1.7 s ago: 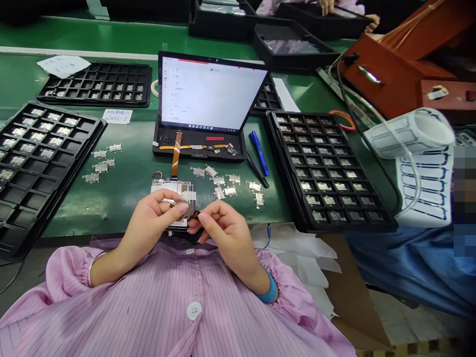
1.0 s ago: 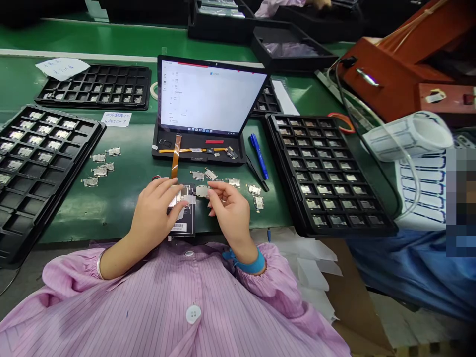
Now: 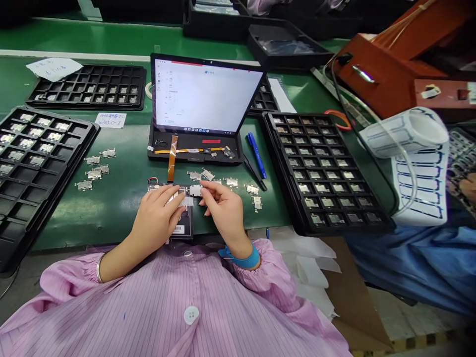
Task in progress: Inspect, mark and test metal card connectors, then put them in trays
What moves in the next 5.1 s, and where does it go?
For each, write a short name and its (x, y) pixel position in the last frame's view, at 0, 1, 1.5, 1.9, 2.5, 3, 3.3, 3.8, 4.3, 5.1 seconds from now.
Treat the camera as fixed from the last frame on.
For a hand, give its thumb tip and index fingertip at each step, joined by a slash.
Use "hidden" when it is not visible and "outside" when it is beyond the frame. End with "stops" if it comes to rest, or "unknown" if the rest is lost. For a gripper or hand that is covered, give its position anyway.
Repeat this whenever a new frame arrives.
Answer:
right hand: (202, 189)/(198, 182) (198, 195)/(193, 185) (186, 202)/(190, 183) (197, 198)/(196, 184) (205, 190)/(204, 185) (204, 189)/(204, 185) (206, 189)/(204, 184) (210, 190)/(208, 184) (195, 205)/(189, 195) (199, 204)/(190, 194)

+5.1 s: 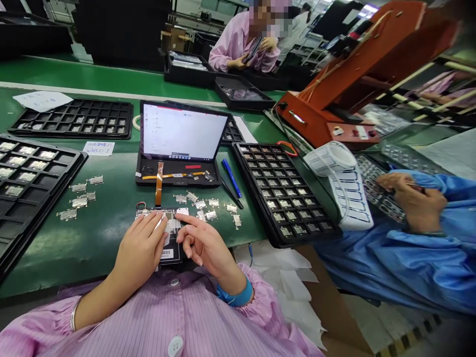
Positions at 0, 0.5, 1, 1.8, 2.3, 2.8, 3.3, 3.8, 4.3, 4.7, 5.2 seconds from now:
silver metal card connector: (182, 212) (182, 213) (182, 213) (203, 217) (229, 201) (218, 197) stops
silver metal card connector: (67, 214) (67, 214) (67, 214) (67, 214) (67, 214) (66, 215) (99, 219) (165, 213) (179, 221) (177, 228) (176, 235)
small black card tray: hidden hidden hidden (212, 221) (233, 193) (205, 206) (159, 246) (177, 231) (190, 220) (183, 227) (181, 234)
left hand: (164, 234)/(169, 221) (163, 232)/(169, 220) (163, 232)/(168, 221) (167, 224)/(167, 222) (156, 219)/(158, 209) (70, 217)/(66, 212) (102, 222)/(90, 227) (168, 217)/(165, 206) (180, 220)/(182, 214) (181, 224)/(180, 220) (178, 235)/(177, 218)
right hand: (185, 226)/(175, 217) (190, 219)/(176, 216) (185, 218)/(181, 210) (211, 223)/(211, 230) (238, 194)/(238, 199) (207, 205)/(209, 209) (161, 246)/(160, 247) unknown

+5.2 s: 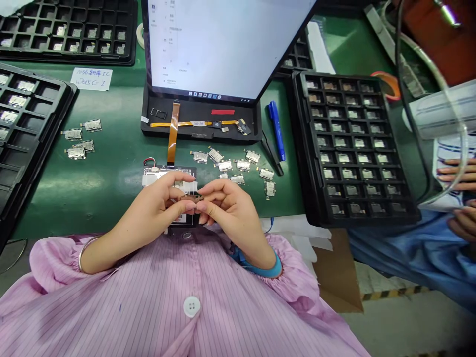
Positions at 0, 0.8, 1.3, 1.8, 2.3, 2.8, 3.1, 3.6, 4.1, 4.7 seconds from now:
silver metal card connector: (191, 202) (201, 172) (201, 174) (209, 177) (208, 180) (201, 174) stops
small black card tray: (199, 201) (208, 176) (208, 175) hidden hidden hidden hidden hidden hidden hidden
left hand: (195, 202)/(195, 181) (182, 190)/(187, 178) (176, 190)/(192, 180) (199, 178)/(203, 170) (198, 181)/(202, 162) (179, 190)/(184, 178) (175, 191)/(180, 181) (171, 191)/(180, 189) stops
right hand: (196, 199)/(202, 195) (209, 172)/(213, 172) (207, 172)/(210, 172) (212, 173)/(212, 166) (211, 174)/(213, 165) (210, 172)/(211, 167) stops

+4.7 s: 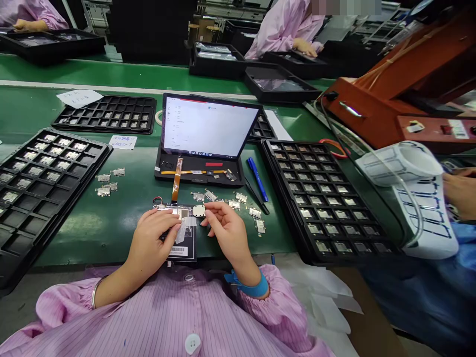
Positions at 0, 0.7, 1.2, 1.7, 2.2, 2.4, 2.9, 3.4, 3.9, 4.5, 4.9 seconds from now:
silver metal card connector: (199, 210) (198, 210) (198, 211) (196, 209) (196, 208) (197, 210) (196, 210) (201, 217) (192, 231) (188, 222) (202, 207)
small black card tray: hidden hidden (207, 210) hidden hidden hidden hidden hidden (199, 233) (209, 224) (207, 216)
left hand: (177, 225)/(183, 223) (188, 234)/(190, 216) (187, 233)/(188, 213) (185, 231)/(188, 214) (184, 231)/(188, 214) (185, 231)/(188, 214) (186, 232)/(187, 214) (187, 231)/(185, 212) (187, 228)/(190, 231) (186, 225)/(185, 200) (109, 193)/(105, 181)
right hand: (205, 210)/(204, 207) (206, 210)/(204, 207) (214, 206)/(213, 203) (199, 221)/(191, 214) (202, 219)/(191, 213) (201, 219)/(191, 212) (204, 214)/(193, 213) (203, 221)/(200, 212) (205, 229)/(208, 237) (219, 220)/(217, 226) (213, 215)/(214, 222)

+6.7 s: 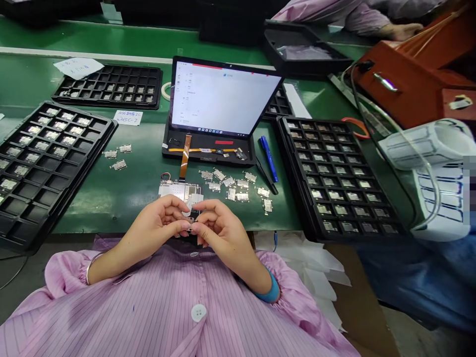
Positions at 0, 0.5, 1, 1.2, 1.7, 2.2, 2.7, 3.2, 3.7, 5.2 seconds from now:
silver metal card connector: (189, 220) (209, 189) (208, 188) (207, 188) (210, 188) (213, 191) (207, 189) stops
small black card tray: (194, 214) (216, 190) (215, 189) (214, 190) hidden hidden hidden hidden hidden (215, 192)
left hand: (191, 222)/(187, 212) (195, 203)/(198, 194) (193, 203)/(197, 194) (194, 203)/(197, 194) (200, 199)/(204, 187) (209, 192)/(210, 189) (193, 204)/(194, 189) stops
right hand: (193, 223)/(195, 211) (214, 189)/(215, 186) (213, 187)/(213, 184) (212, 187)/(212, 184) (216, 188)/(212, 183) (213, 191)/(216, 179) (213, 191)/(212, 184) (213, 192)/(211, 184) (212, 192)/(210, 185) (217, 193)/(216, 186)

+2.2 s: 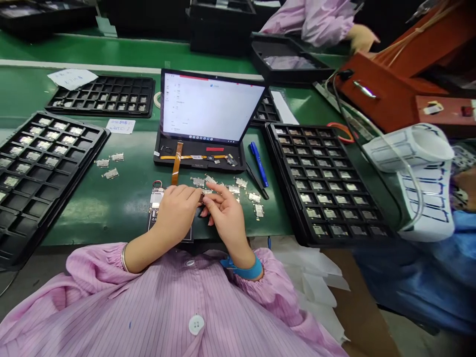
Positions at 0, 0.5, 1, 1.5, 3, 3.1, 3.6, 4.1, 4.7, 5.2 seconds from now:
silver metal card connector: (204, 196) (198, 195) (198, 196) (198, 196) (197, 197) (196, 196) (197, 195) (189, 206) (187, 193) (185, 183)
small black card tray: hidden hidden hidden hidden (206, 197) (205, 198) (200, 202) (195, 207) (224, 195) (207, 201)
left hand: (200, 198)/(201, 195) (185, 210)/(186, 195) (184, 210)/(185, 194) (183, 210)/(185, 195) (183, 210)/(184, 195) (182, 210)/(184, 195) (183, 210)/(184, 195) (188, 207)/(191, 206) (181, 185)/(190, 187) (116, 181)/(112, 179)
right hand: (204, 196)/(206, 184) (203, 197)/(203, 189) (203, 197)/(202, 190) (203, 198)/(202, 190) (207, 198)/(206, 191) (204, 202)/(201, 195) (201, 201)/(196, 192) (195, 210)/(191, 205) (226, 194)/(224, 199) (210, 204)/(210, 204)

